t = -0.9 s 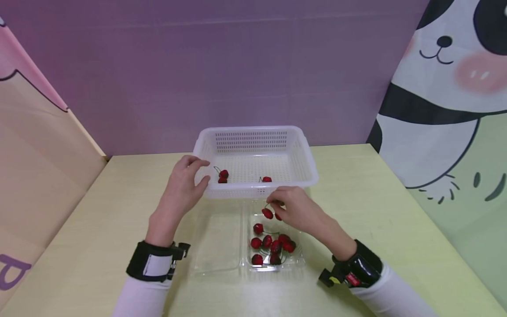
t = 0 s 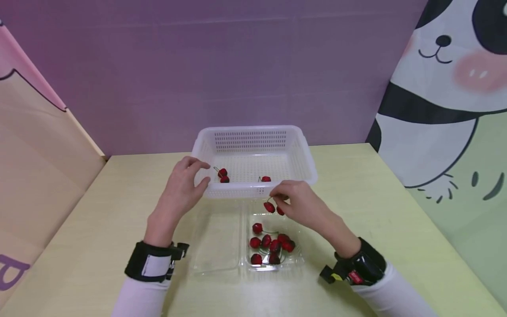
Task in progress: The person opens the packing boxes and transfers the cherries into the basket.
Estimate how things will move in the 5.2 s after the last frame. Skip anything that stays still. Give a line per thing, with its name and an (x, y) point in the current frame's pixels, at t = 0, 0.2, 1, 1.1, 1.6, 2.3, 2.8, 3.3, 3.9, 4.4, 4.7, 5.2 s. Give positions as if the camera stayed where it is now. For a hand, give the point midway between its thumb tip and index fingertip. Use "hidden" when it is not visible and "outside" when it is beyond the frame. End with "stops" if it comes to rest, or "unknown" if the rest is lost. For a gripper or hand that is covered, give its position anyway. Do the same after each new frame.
pair of red cherries: (274, 209) (275, 208) (280, 200) (281, 199) (282, 189) (289, 171) (294, 164) (295, 166) (297, 174) (296, 176) (277, 179) (277, 179)
left hand: (210, 173) (211, 174) (218, 175) (219, 175) (229, 180) (255, 208) (266, 224) (267, 232) (265, 238) (265, 241) (267, 242) (265, 246)

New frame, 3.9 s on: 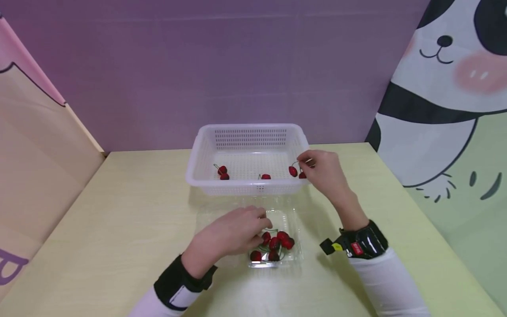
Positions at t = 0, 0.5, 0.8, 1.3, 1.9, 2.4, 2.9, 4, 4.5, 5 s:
pair of red cherries: (298, 173) (296, 174) (278, 177) stops
clear plastic clamshell box: (246, 235) (246, 235) (246, 235) (247, 235) (247, 235) (242, 232) (237, 232) (232, 233) stops
left hand: (266, 235) (265, 238) (267, 239) (266, 243) (271, 255) (261, 258) (259, 249) (253, 245) stops

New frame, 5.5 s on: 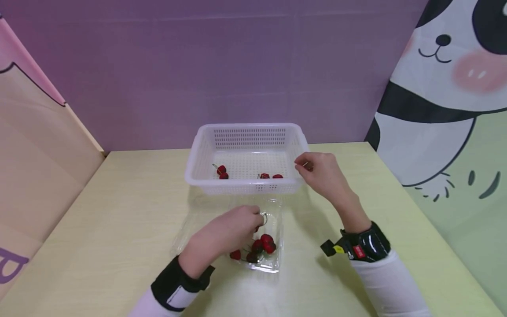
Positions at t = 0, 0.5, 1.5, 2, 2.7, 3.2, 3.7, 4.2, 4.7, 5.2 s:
pair of red cherries: (257, 228) (254, 219) (241, 192) (235, 182) (229, 172) (221, 168) (216, 166) (215, 167) (217, 171) (218, 175)
left hand: (257, 230) (258, 221) (247, 193) (241, 185) (234, 173) (227, 170) (221, 167) (220, 168) (223, 170) (223, 172)
right hand: (296, 166) (296, 166) (295, 167) (288, 175) (267, 219) (264, 236) (268, 247) (266, 251) (267, 247) (269, 245)

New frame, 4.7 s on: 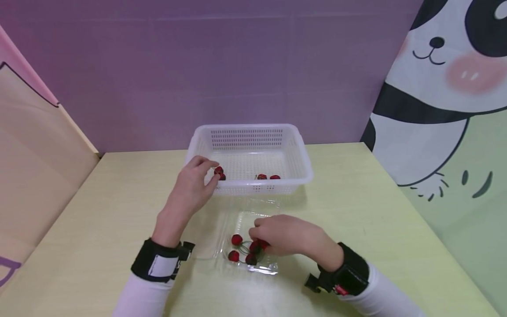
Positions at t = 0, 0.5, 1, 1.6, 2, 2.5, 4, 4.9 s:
pair of red cherries: (265, 244) (264, 242) (265, 242) (262, 236) (258, 230) (260, 222) (273, 184) (286, 166)
left hand: (220, 171) (220, 173) (219, 173) (220, 173) (220, 174) (222, 175) (236, 193) (252, 226)
right hand: (265, 248) (267, 246) (267, 245) (264, 241) (259, 235) (260, 226) (272, 185) (287, 165)

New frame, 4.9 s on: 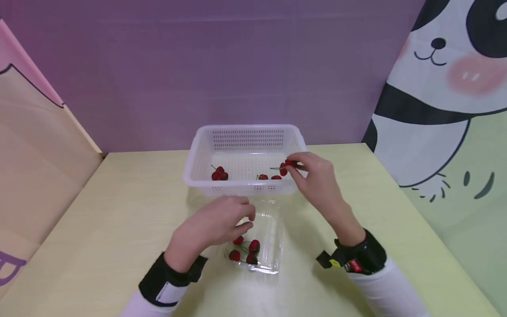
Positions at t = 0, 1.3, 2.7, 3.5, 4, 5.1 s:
pair of red cherries: (287, 166) (296, 167) (270, 175) stops
left hand: (252, 226) (257, 245) (256, 254) (260, 260) stops

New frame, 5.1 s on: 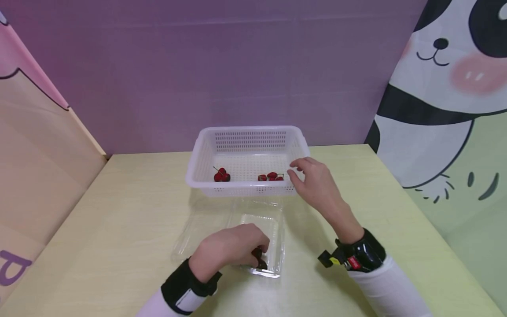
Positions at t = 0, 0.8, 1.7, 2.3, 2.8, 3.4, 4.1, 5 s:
pair of dark red cherries: (259, 259) (258, 258) (260, 248) (256, 233) (249, 210) (236, 186) (228, 180) (229, 181)
left hand: (260, 263) (259, 262) (259, 252) (257, 233) (252, 208) (238, 183) (228, 173) (229, 175)
right hand: (292, 169) (291, 170) (290, 171) (288, 172) (284, 178) (270, 202) (245, 240) (242, 241)

